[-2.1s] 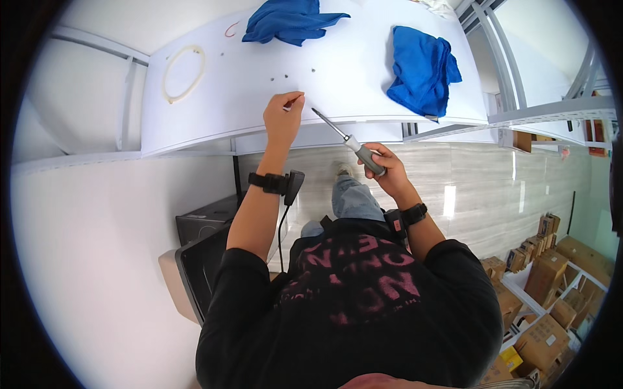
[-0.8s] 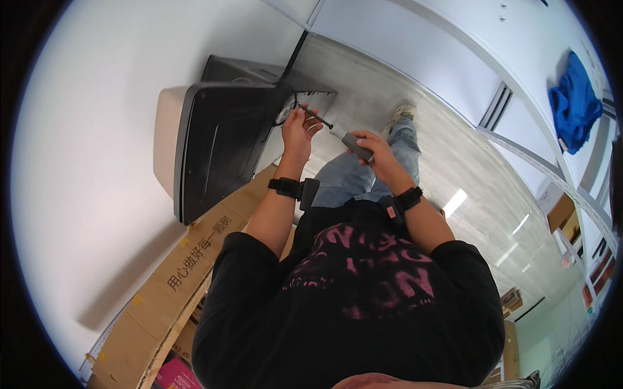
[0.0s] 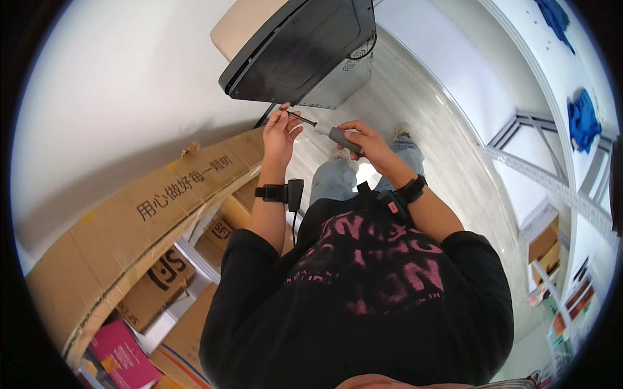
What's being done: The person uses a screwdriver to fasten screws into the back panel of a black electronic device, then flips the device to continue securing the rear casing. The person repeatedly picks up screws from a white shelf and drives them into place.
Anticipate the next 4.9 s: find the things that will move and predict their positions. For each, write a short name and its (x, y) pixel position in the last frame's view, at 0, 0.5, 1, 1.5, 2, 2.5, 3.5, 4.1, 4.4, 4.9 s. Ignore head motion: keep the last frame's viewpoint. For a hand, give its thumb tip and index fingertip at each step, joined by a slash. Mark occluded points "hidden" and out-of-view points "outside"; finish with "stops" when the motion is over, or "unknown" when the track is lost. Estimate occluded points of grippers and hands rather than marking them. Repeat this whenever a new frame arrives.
gray-handled screwdriver: (325, 129) (306, 131) (309, 129) (310, 127) (309, 124) stops
left hand: (283, 112)/(288, 104) (277, 103)/(283, 95) (281, 100)/(286, 93) (280, 98)/(285, 93) (278, 97)/(283, 92) (285, 96)/(285, 93) stops
right hand: (347, 132)/(339, 129) (327, 143)/(320, 137) (330, 143)/(323, 136) (332, 138)/(323, 132) (327, 136)/(323, 129) (329, 135)/(329, 126) (324, 137)/(324, 128) (324, 142)/(328, 126) (322, 139)/(329, 122) (320, 137)/(328, 118)

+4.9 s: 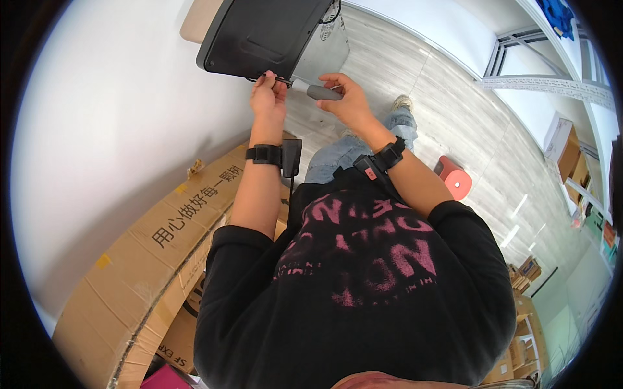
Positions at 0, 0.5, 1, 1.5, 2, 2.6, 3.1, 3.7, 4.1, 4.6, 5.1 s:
gray-handled screwdriver: (301, 87) (301, 91) (304, 91) (348, 85) (443, 21) outside outside outside outside (353, 58) (322, 96)
small metal screw: hidden hidden hidden (290, 62) outside outside outside outside outside outside hidden
left hand: (268, 74)/(266, 73) (265, 79)/(265, 74) (267, 81)/(266, 74) (285, 63)/(298, 56) outside outside outside outside outside (310, 65)/(312, 61) (286, 88)/(290, 84)
right hand: (319, 99)/(321, 78) (317, 105)/(315, 91) (320, 108)/(320, 92) (369, 99)/(365, 85) (464, 37)/(456, 30) outside outside outside outside (377, 55)/(369, 58) (345, 96)/(339, 99)

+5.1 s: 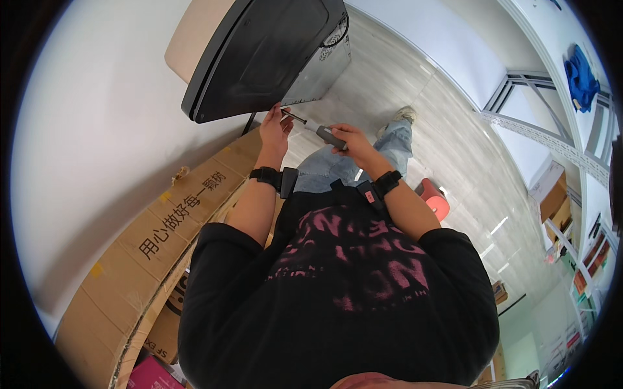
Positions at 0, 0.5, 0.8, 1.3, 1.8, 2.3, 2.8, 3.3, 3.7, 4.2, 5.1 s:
gray-handled screwdriver: (311, 125) (309, 125) (309, 124) (306, 129) (308, 127) (308, 126) (308, 125) (307, 126) (306, 129) (307, 129) (328, 129)
right hand: (335, 129)/(329, 130) (333, 127)/(325, 130) (333, 126)/(324, 131) (323, 141)/(321, 134) (329, 132)/(322, 132) (331, 131)/(322, 132) (324, 135)/(324, 127) (322, 137)/(322, 125) (320, 143)/(319, 131) (318, 141)/(317, 133) (340, 146)/(338, 133)

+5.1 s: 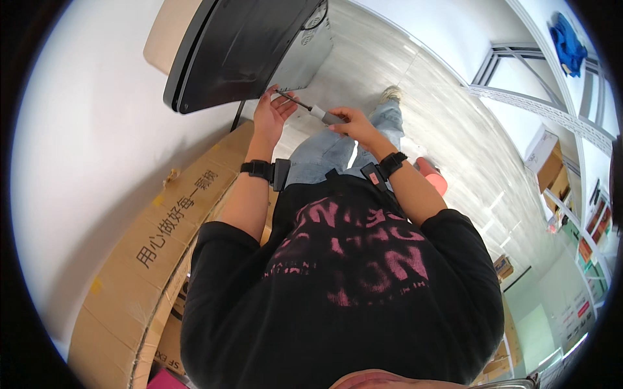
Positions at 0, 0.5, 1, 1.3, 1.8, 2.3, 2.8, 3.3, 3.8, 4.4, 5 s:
gray-handled screwdriver: (317, 112) (408, 72) (491, 42) (506, 39) (513, 14) outside outside outside outside outside outside
black plastic back panel: (245, 51) (245, 51) (245, 51) (245, 51) (245, 51) (245, 51) (245, 51) (260, 39) (257, 44) (261, 40) (269, 40)
small metal screw: (273, 89) (371, 23) outside outside stops
left hand: (270, 92)/(278, 86) (365, 21)/(371, 23) outside outside outside outside (233, 86)/(219, 86) (190, 103)/(177, 107) (199, 110)/(190, 116) (203, 109)/(196, 116) (204, 108)/(195, 114)
right hand: (331, 127)/(328, 116) (423, 92)/(415, 81) (504, 61)/(495, 50) (518, 58)/(509, 47) (527, 33)/(517, 24) outside outside (263, 12)/(230, 2) outside outside outside

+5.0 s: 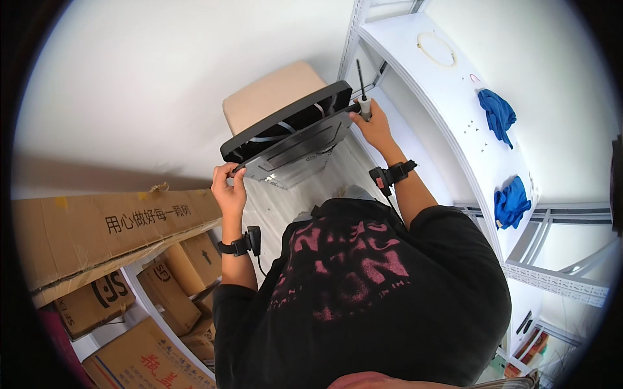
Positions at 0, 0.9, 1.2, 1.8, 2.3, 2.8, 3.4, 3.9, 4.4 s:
gray-handled screwdriver: (365, 104) (508, 79) (493, 86) (478, 87) (478, 89) (440, 122) (357, 159) (350, 165) (345, 162)
black plastic back panel: (297, 148) (413, 82) (434, 49) (436, 54) (434, 53) (432, 53) hidden hidden hidden
left hand: (243, 167)/(236, 166) (345, 110)/(348, 106) (383, 64)/(386, 65) (399, 56)/(397, 61) (403, 68)/(389, 62) (380, 137)/(382, 133) (339, 150)/(342, 148) (334, 141)/(339, 137) (329, 136)/(334, 132)
right hand: (351, 115)/(358, 104) (495, 74)/(494, 71) (486, 86)/(484, 79) (471, 91)/(473, 90) (470, 93)/(473, 94) (436, 138)/(437, 119) (359, 171)/(361, 159) (354, 178)/(357, 167) (350, 173)/(351, 165)

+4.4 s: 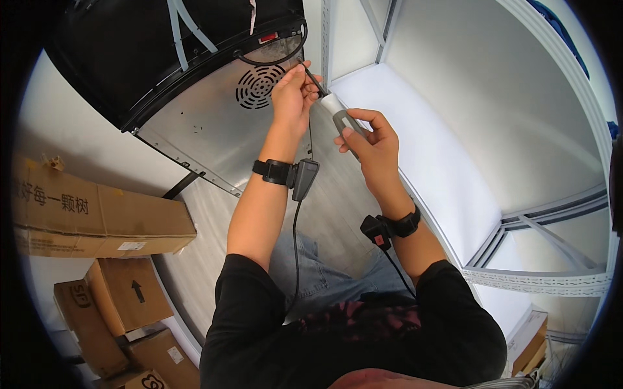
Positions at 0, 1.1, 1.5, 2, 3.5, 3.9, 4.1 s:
gray-handled screwdriver: (331, 104) (338, 100) (333, 95) (331, 101) (324, 118) stops
left hand: (300, 67)/(310, 64) (291, 68)/(299, 67) (300, 67)/(305, 66) (303, 73)/(307, 65) (309, 80)/(306, 73) stops
right hand: (346, 130)/(348, 115) (362, 118)/(355, 110) (344, 128)/(347, 105) (343, 142)/(363, 112) (330, 149)/(325, 134) (331, 144)/(324, 129) (327, 148)/(317, 133)

